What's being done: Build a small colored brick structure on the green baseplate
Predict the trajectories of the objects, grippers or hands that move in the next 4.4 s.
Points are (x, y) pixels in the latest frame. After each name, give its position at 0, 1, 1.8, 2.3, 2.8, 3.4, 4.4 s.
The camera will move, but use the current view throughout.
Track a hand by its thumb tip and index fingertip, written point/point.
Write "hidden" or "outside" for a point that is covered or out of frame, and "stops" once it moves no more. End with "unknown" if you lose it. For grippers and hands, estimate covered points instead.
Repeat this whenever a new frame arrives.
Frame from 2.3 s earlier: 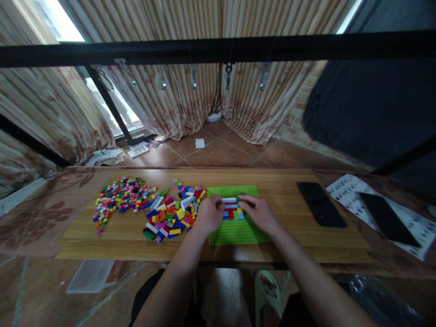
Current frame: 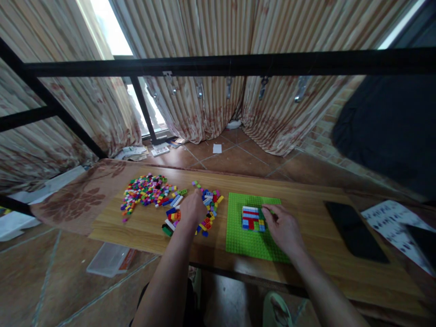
long light blue brick: hidden (224, 203) (227, 208) (258, 225) (254, 209) (263, 220) (257, 217)
long white brick: hidden hidden hidden (245, 222) (249, 215) (235, 223) (236, 229)
left hand: (199, 204)/(201, 198) (224, 209)/(224, 208) (227, 214)/(228, 213) (247, 223)/(247, 227) (248, 213)/(243, 212) (234, 211)/(239, 214) (249, 213)/(242, 220)
right hand: (265, 209)/(261, 207) (267, 208)/(261, 204) (263, 210)/(256, 205) (248, 222)/(241, 218) (266, 213)/(260, 213) (264, 220)/(261, 223) (267, 212)/(264, 211)

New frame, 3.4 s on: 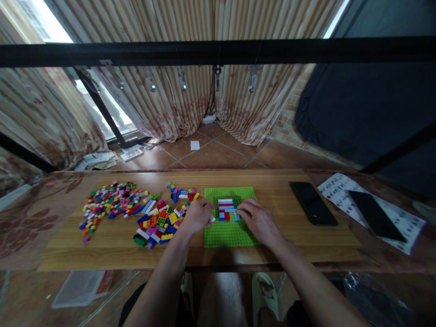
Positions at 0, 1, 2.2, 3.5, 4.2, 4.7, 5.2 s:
long white brick: (213, 219) (213, 225) (213, 211) (231, 212) stops
left hand: (210, 207)/(216, 209) (224, 207)/(219, 214) (215, 197)/(217, 207) (232, 207)/(231, 215) (221, 208)/(216, 201) (219, 206)/(214, 200) (223, 207)/(216, 201)
right hand: (238, 210)/(236, 213) (241, 203)/(239, 201) (237, 211)/(234, 208) (234, 213)/(230, 214) (237, 211)/(235, 213) (245, 204)/(242, 205) (239, 207)/(237, 206)

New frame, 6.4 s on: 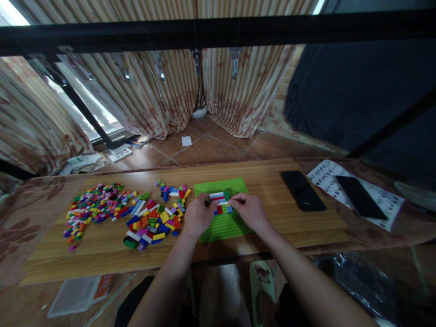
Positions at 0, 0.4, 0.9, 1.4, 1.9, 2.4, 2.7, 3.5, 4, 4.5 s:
long light blue brick: hidden hidden hidden hidden hidden hidden hidden (240, 199) (239, 192) (226, 202)
left hand: (216, 201)/(211, 199) (215, 200)/(211, 199) (215, 201)/(211, 199) (215, 200)/(211, 200) (215, 201)/(211, 200) (212, 199)/(212, 201) (217, 201)/(212, 202) (216, 203)/(212, 198) (215, 205)/(214, 194) (204, 203)/(208, 193)
right hand: (230, 200)/(229, 203) (230, 199)/(228, 194) (229, 199)/(227, 195) (229, 199)/(227, 196) (229, 198)/(228, 196) (228, 198)/(227, 196) (227, 198)/(227, 196) (244, 192)/(244, 191) (242, 195)/(240, 197) (234, 204)/(230, 204)

